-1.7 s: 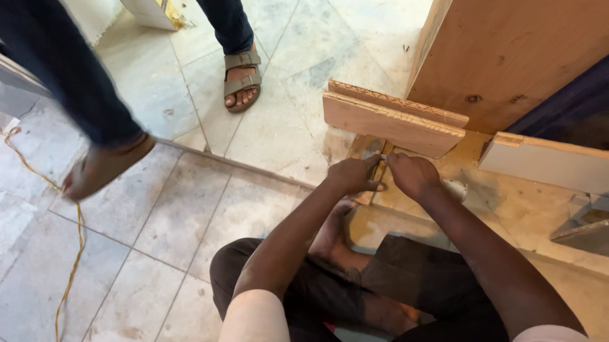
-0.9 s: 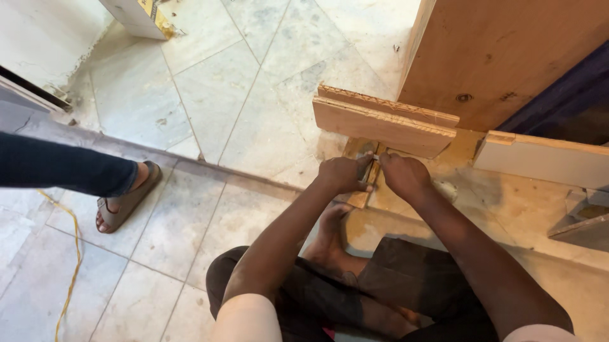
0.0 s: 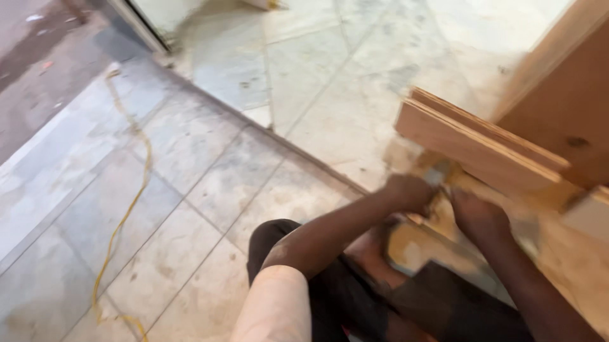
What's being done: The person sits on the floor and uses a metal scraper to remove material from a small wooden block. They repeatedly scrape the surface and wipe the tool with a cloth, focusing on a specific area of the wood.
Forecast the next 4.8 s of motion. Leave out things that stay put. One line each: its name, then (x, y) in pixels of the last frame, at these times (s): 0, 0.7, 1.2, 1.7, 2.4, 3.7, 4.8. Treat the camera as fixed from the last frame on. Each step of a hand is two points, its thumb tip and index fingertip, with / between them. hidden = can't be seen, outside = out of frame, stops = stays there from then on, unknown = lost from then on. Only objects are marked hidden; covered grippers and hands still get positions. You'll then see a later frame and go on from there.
chisel with green cloth-wrapped handle: (476, 211) hidden hidden (493, 210) (499, 223) (496, 216) (501, 221)
left hand: (426, 221)/(438, 194) (443, 220)/(454, 188) (429, 234)/(441, 197) (439, 225)/(454, 187) (443, 228)/(456, 188) (449, 224)/(456, 190) (452, 223)/(461, 195)
right hand: (455, 202)/(460, 200) (415, 205)/(415, 200) (418, 198)/(420, 196) (471, 204)/(475, 202) (473, 206)/(476, 202) (464, 197)/(473, 197) (472, 203)/(479, 203)

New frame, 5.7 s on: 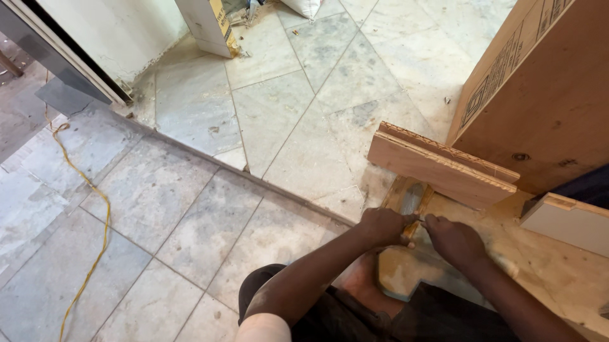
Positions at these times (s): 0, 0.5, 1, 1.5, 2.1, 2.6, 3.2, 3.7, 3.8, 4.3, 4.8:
chisel with green cloth-wrapped handle: (461, 244) (460, 225) (459, 219) (465, 232) (461, 261) outside outside (468, 256) (465, 252) (461, 245) (463, 245)
left hand: (410, 244)/(418, 214) (411, 230)/(419, 202) (422, 226)/(425, 190) (414, 239)/(425, 205) (415, 264)/(415, 236) (420, 292)/(417, 278) (415, 297)/(413, 302) (414, 280)/(411, 241) (410, 276)/(410, 237) (422, 260)/(414, 216) (422, 253)/(421, 215)
right hand: (430, 228)/(436, 224) (430, 212)/(439, 212) (433, 208)/(441, 209) (438, 218)/(441, 214) (424, 246)/(428, 241) (448, 284)/(421, 299) (426, 304)/(410, 316) (431, 233)/(444, 237) (430, 230)/(441, 234) (433, 232)/(437, 231) (435, 231)/(438, 228)

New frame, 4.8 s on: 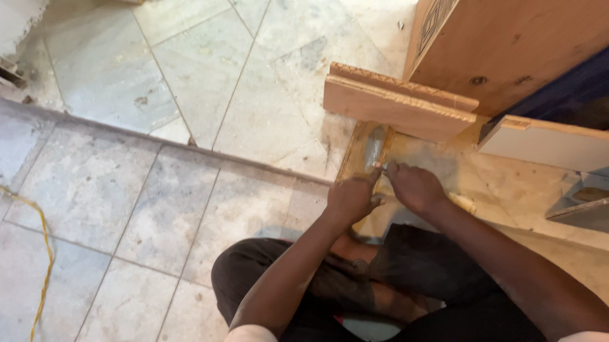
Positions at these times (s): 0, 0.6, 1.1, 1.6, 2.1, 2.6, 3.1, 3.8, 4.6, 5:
chisel with green cloth-wrapped handle: (422, 186) (421, 171) (422, 181) (419, 179) (420, 164) (418, 171) (415, 183) (412, 222) (412, 305) (419, 307)
left hand: (385, 202)/(380, 163) (384, 182)/(381, 146) (378, 191)/(381, 157) (373, 184)/(381, 153) (386, 172)/(383, 141) (383, 178)/(379, 146) (380, 194)/(378, 164) (368, 239)/(362, 217) (393, 253)/(390, 250) (400, 247)/(398, 254)
right hand: (395, 176)/(398, 173) (395, 161)/(397, 158) (395, 168)/(397, 165) (395, 164)/(395, 162) (392, 154)/(395, 150) (391, 160)/(394, 158) (391, 165)/(392, 163) (382, 202)/(384, 219) (401, 242)/(386, 257) (411, 243)/(394, 267)

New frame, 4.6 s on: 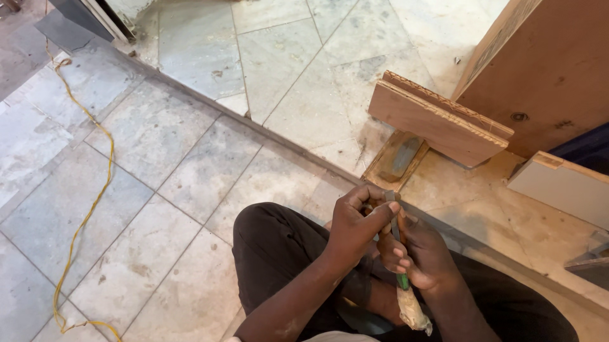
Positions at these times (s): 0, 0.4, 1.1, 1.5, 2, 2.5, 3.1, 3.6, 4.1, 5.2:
chisel with green cloth-wrapped handle: (400, 261) (406, 263) (409, 265) (402, 260) (400, 254) (403, 247) (424, 203) (441, 179) (444, 180) (449, 175)
left hand: (395, 204)/(393, 205) (402, 201)/(399, 210) (380, 190)/(402, 199) (400, 204)/(392, 180) (396, 203)/(384, 176) (392, 209)/(383, 177) (377, 186)/(368, 172) (407, 204)/(398, 165) (403, 200)/(399, 164) (406, 184)/(409, 153)
right hand: (405, 212)/(388, 222) (414, 212)/(393, 231) (417, 213)/(396, 229) (410, 216)/(390, 227) (396, 222)/(392, 219) (393, 223)/(396, 218) (409, 200)/(413, 182) (423, 176)/(410, 165) (429, 178)/(408, 163) (421, 170)/(420, 166)

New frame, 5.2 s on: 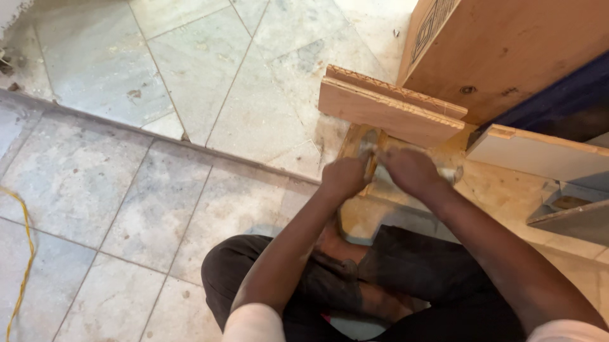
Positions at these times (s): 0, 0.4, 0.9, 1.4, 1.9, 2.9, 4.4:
chisel with green cloth-wrapped handle: (413, 164) (413, 165) (415, 176) (416, 178) (414, 165) (414, 153) (396, 265)
left hand: (374, 182)/(370, 149) (373, 183)/(371, 149) (361, 201)/(368, 163) (360, 198)/(366, 163) (367, 196)/(369, 153) (370, 174)/(371, 135) (383, 242)/(381, 227)
right hand: (385, 165)/(383, 159) (390, 168)/(378, 154) (394, 179)/(378, 161) (393, 180)/(376, 160) (393, 169)/(380, 149) (391, 151)/(381, 136) (398, 246)/(379, 240)

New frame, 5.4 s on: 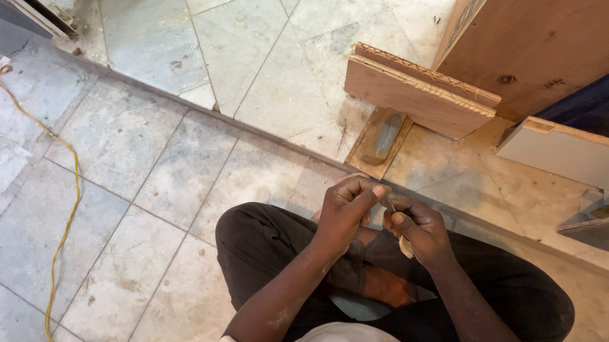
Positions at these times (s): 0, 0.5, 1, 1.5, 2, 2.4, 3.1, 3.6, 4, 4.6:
chisel with green cloth-wrapped handle: (397, 220) (405, 214) (429, 161) (433, 155) (439, 152) (441, 148) (438, 160) (447, 149) (443, 149) (439, 151)
left hand: (379, 188)/(382, 197) (368, 185)/(373, 175) (393, 180)/(386, 139) (392, 170)/(388, 132) (396, 162)/(394, 135) (397, 159)/(399, 127) (391, 167)/(396, 135) (403, 156)/(405, 136) (397, 160)/(399, 122) (394, 160)/(397, 127)
right hand: (398, 216)/(383, 205) (402, 193)/(392, 191) (404, 152)/(398, 140) (407, 145)/(399, 139) (412, 141)/(407, 135) (418, 137)/(409, 128) (415, 151)/(404, 140) (428, 143)/(416, 132) (414, 141)/(412, 132) (412, 143)/(400, 132)

